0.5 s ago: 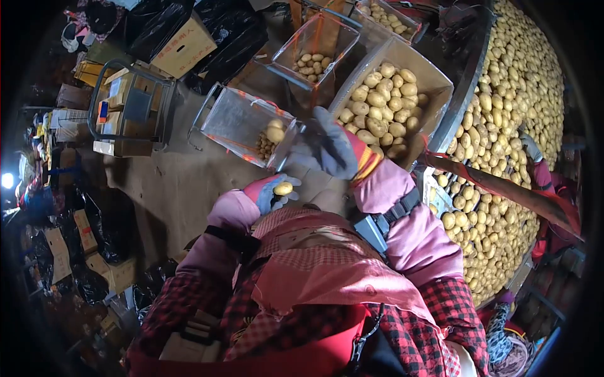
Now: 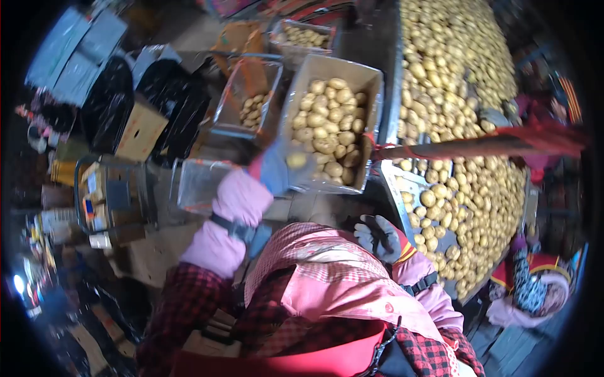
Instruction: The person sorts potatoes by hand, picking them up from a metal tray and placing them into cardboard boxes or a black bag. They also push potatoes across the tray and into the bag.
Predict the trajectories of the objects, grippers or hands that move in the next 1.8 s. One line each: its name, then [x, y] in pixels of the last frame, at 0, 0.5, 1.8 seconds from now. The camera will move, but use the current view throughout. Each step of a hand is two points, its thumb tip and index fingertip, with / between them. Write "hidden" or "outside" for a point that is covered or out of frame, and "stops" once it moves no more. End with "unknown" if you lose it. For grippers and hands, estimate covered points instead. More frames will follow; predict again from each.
left hand: [305, 157]/[306, 143] [392, 178]/[393, 188] [427, 224]/[441, 216]
right hand: [383, 220]/[365, 218] [427, 279]/[419, 268] [430, 344]/[434, 343]

